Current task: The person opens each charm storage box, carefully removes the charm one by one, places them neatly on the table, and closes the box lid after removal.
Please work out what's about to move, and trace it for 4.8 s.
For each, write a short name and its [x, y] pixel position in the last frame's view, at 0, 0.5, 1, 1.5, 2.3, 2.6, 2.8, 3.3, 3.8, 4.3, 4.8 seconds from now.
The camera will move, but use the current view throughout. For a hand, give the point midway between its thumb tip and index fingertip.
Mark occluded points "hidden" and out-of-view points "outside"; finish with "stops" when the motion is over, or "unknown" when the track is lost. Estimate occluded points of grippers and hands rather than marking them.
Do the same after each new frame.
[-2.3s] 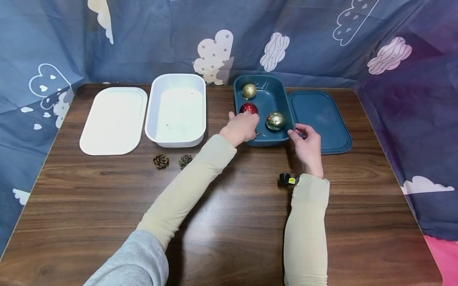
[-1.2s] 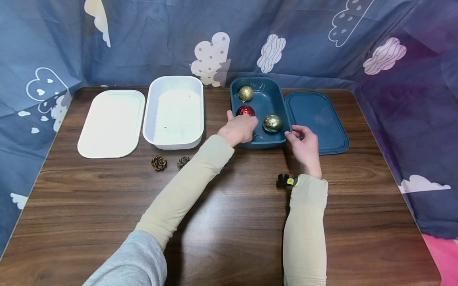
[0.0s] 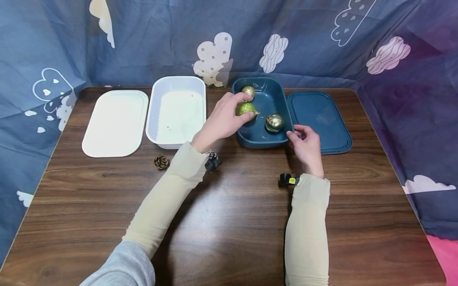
green glitter ball ornament: [247, 111] [238, 116] [235, 131] [236, 144] [241, 155] [242, 159] [242, 162] [242, 164] [242, 164] [244, 162] [245, 160]
left hand: [260, 106] [251, 111] [245, 131] [245, 146] [249, 155] [252, 160] [252, 161] [252, 166] [251, 162] stops

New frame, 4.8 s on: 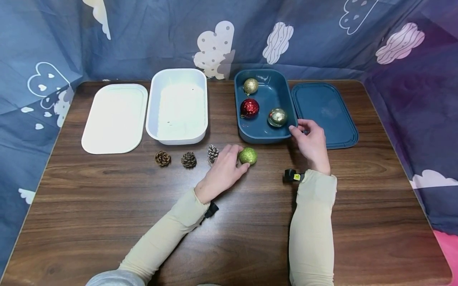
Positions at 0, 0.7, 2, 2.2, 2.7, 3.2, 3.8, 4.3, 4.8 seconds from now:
left hand: [253, 158] [252, 157] [239, 120] [246, 113] [282, 110] [290, 113] [291, 120] [286, 123] [288, 118]

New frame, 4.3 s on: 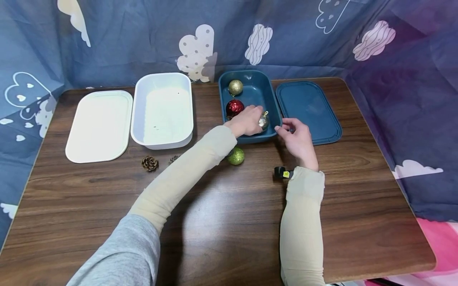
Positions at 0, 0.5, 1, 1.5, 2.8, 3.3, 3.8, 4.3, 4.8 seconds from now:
large shiny gold ball ornament: [260, 121] [263, 117] [263, 107] [259, 106] [251, 130] [257, 141] [260, 152] [262, 155] [266, 156]
left hand: [270, 122] [272, 116] [271, 107] [268, 105] [259, 132] [265, 143] [270, 154] [271, 156] [273, 157]

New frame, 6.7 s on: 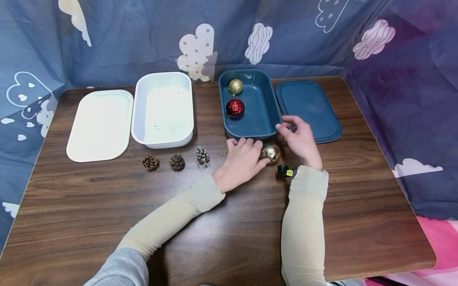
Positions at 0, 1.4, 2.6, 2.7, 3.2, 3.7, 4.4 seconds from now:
red textured ball ornament: [235, 108] [235, 108] [234, 108] [233, 109] [234, 111] [237, 120] [247, 110]
left hand: [271, 156] [231, 121] stops
right hand: [286, 121] [297, 112] [241, 107] [238, 108] [239, 110] [242, 121] [251, 112]

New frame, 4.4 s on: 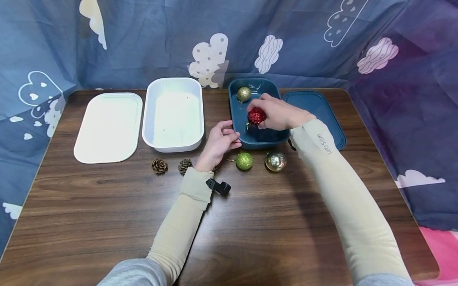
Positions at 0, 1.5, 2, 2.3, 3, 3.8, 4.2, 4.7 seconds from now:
red textured ball ornament: [257, 117] [300, 124] [313, 135] [315, 140] [312, 147] [311, 156] stops
right hand: [261, 119] [303, 123] [319, 135] [321, 140] [319, 147] [317, 156] [315, 158] [312, 160]

